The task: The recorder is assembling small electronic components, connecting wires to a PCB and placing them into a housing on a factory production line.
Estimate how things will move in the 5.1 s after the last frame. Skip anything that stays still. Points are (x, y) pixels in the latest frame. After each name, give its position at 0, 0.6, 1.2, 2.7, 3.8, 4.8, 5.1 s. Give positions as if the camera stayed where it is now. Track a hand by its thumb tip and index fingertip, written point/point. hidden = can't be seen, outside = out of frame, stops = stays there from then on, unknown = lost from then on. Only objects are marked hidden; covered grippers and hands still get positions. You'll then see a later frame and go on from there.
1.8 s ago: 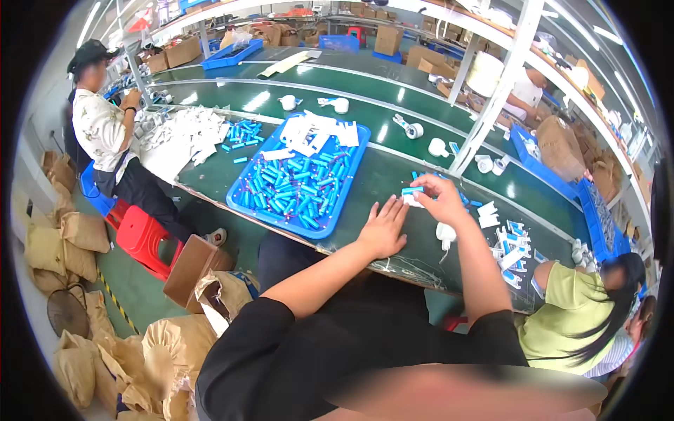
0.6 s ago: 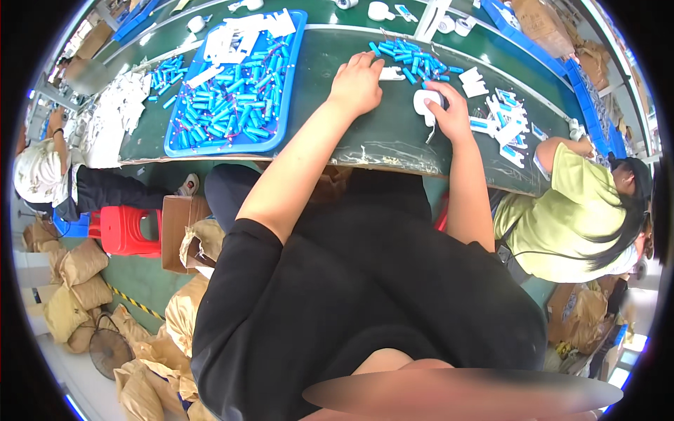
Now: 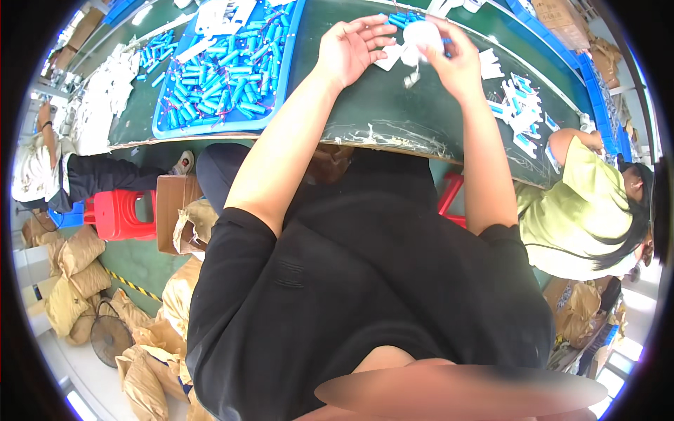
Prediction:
white round housing with wired circuit board: (420, 40) (399, 40) (375, 83) (399, 85) (394, 85) (396, 86) (362, 88)
left hand: (359, 23)/(386, 19) (374, 41)/(378, 4) (387, 41)/(381, 21) (412, 62)/(406, 49) (339, 31)/outside (361, 100)/(359, 67) (375, 49)/(358, 12)
right hand: (423, 45)/(428, 20) (398, 33)/(394, 32) (374, 64)/(373, 66) (459, 27)/(460, 24) (456, 22)/(454, 21) (414, 29)/(404, 26) (402, 32)/(397, 36)

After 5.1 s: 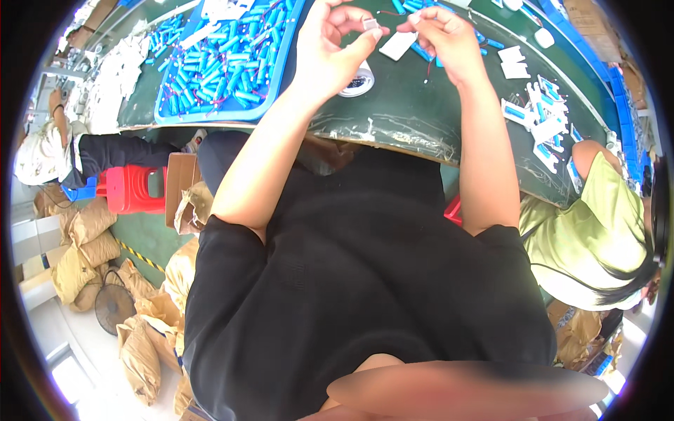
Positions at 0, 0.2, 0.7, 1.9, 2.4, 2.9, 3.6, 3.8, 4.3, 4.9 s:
white round housing with wired circuit board: (356, 80) (399, 39) (377, 47) (381, 62) stops
left hand: (376, 35)/outside (389, 12)/outside (388, 25)/outside (398, 35)/(396, 18) (402, 40)/(403, 25) (398, 37)/(398, 22) (394, 34)/(397, 21) (395, 31)/(396, 17) (397, 32)/(402, 26) (389, 29)/(395, 27)
right hand: (412, 18)/(407, 23) (415, 19)/(407, 14) (416, 23)/(413, 17) (415, 34)/(412, 39) (416, 35)/(415, 42) (414, 34)/(412, 37) (410, 29)/(411, 30) (407, 33)/(408, 32) (407, 35)/(408, 31) (404, 38)/(409, 36)

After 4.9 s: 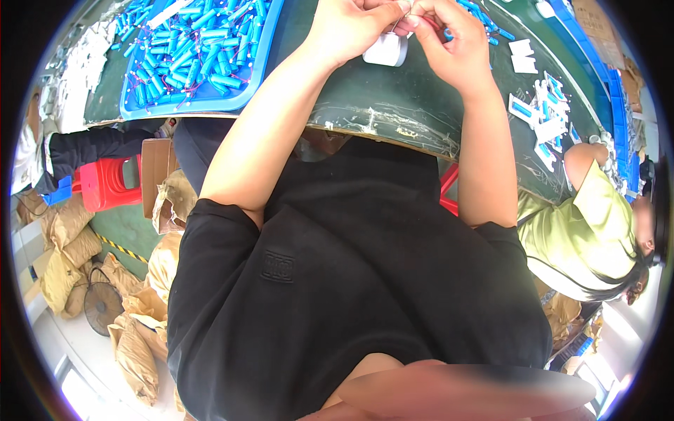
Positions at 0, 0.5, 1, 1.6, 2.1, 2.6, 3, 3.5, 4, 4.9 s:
white round housing with wired circuit board: (385, 49) (380, 52) (366, 65) (380, 57) (382, 64) (384, 64) (376, 66) (383, 67) stops
blue battery with wire lead: (448, 35) (434, 33) (425, 30) (450, 34) (451, 35) (451, 35) (455, 35) (457, 37) (455, 37) (429, 30)
left hand: (397, 7)/(404, 5) (398, 10)/(402, 8) (396, 14)/(395, 13) (400, 6)/(405, 5) (403, 12)/(407, 11) (403, 13)/(408, 13) (400, 12)/(405, 13) (403, 15)/(412, 12) (406, 17)/(415, 14) (405, 16)/(407, 16)
right hand: (421, 21)/(428, 19) (419, 17)/(425, 12) (401, 24)/(406, 18) (414, 13)/(421, 11) (417, 19)/(423, 17) (419, 19)/(424, 19) (420, 19)/(428, 18) (423, 22)/(429, 21) (416, 23)/(422, 22) (410, 24)/(411, 21)

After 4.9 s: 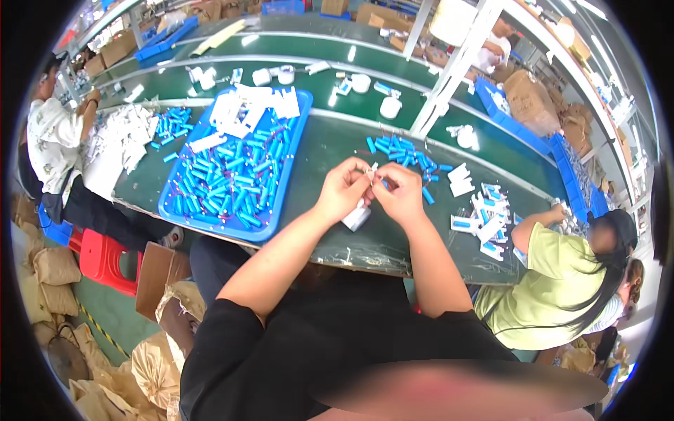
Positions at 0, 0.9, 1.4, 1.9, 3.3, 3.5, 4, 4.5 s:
blue battery with wire lead: (385, 183) (377, 182) (376, 172) hidden (387, 208) (391, 206) (387, 186) (393, 190)
left hand: (369, 175)/(370, 175) (363, 167)/(361, 173) (359, 166)/(362, 167) (368, 173)/(367, 171) (376, 179)/(379, 171) (378, 178)/(377, 171) (371, 169)/(370, 160) (372, 170)/(369, 165)
right hand: (373, 181)/(374, 178) (367, 176)/(371, 175) (364, 171)/(369, 168) (371, 172)/(374, 162) (380, 174)/(377, 160) (382, 168)/(376, 157) (381, 170)/(379, 167) (376, 171)/(376, 167)

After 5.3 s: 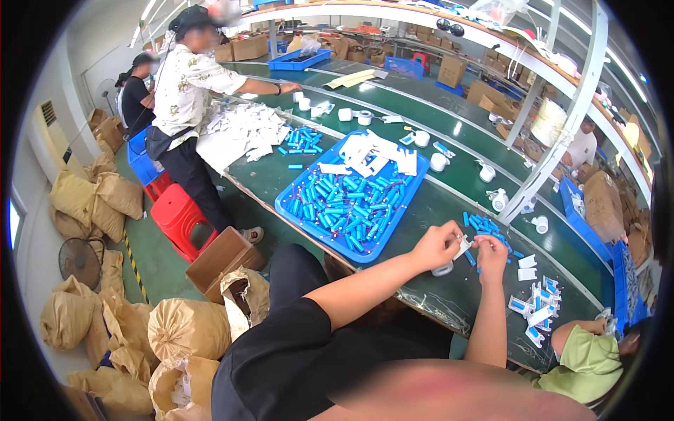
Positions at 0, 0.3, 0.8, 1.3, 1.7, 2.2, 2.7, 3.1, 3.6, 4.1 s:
white round housing with wired circuit board: (442, 267) (443, 266) (446, 267) (450, 277) (449, 276) (449, 277) (448, 283) (429, 280) (423, 278) (423, 281)
blue battery with wire lead: (478, 269) hidden hidden hidden hidden (473, 272) (473, 276) (489, 258) (484, 266) (477, 275)
left hand: (458, 240)/(457, 237) (461, 240)/(462, 236) (460, 244)/(464, 240) (463, 250)/(473, 242) (460, 246)/(471, 240) (462, 247)/(474, 239) (460, 251)/(471, 223) (449, 250)/(477, 228) (445, 246)/(479, 231) (441, 257)/(484, 240)
right hand: (478, 241)/(475, 240) (465, 245)/(463, 243) (463, 246)/(463, 246) (471, 249)/(467, 249) (469, 247)/(466, 246) (473, 244)/(468, 243) (469, 246)/(464, 238) (474, 243)/(475, 231) (454, 256)/(447, 235) (490, 261)/(483, 247)

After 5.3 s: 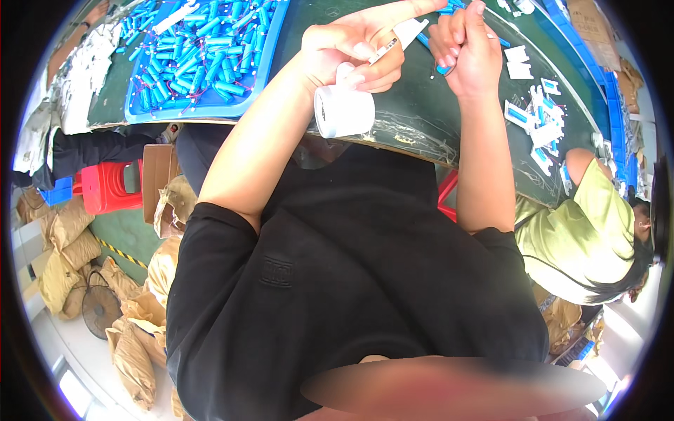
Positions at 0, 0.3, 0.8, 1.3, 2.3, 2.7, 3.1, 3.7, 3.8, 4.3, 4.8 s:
blue battery with wire lead: (443, 68) (445, 40) (450, 58) (455, 80) (430, 80) (433, 87) (433, 93) (439, 83) stops
left hand: (365, 55)/(449, 13) (397, 70)/(447, 13) (366, 40)/outside (375, 54)/(444, 7) (386, 104)/(461, 45) (415, 55)/(447, 41) (407, 43)/(452, 44) (395, 46)/(450, 53) (394, 53)/(450, 56) (396, 59)/(442, 61) (323, 112)/(423, 49)
right hand: (465, 17)/(450, 29) (404, 23)/outside (414, 34)/outside (462, 47)/(442, 33) (425, 20)/(420, 6) (409, 44)/(418, 3) (413, 41)/(415, 6) (426, 32)/(412, 18) stops

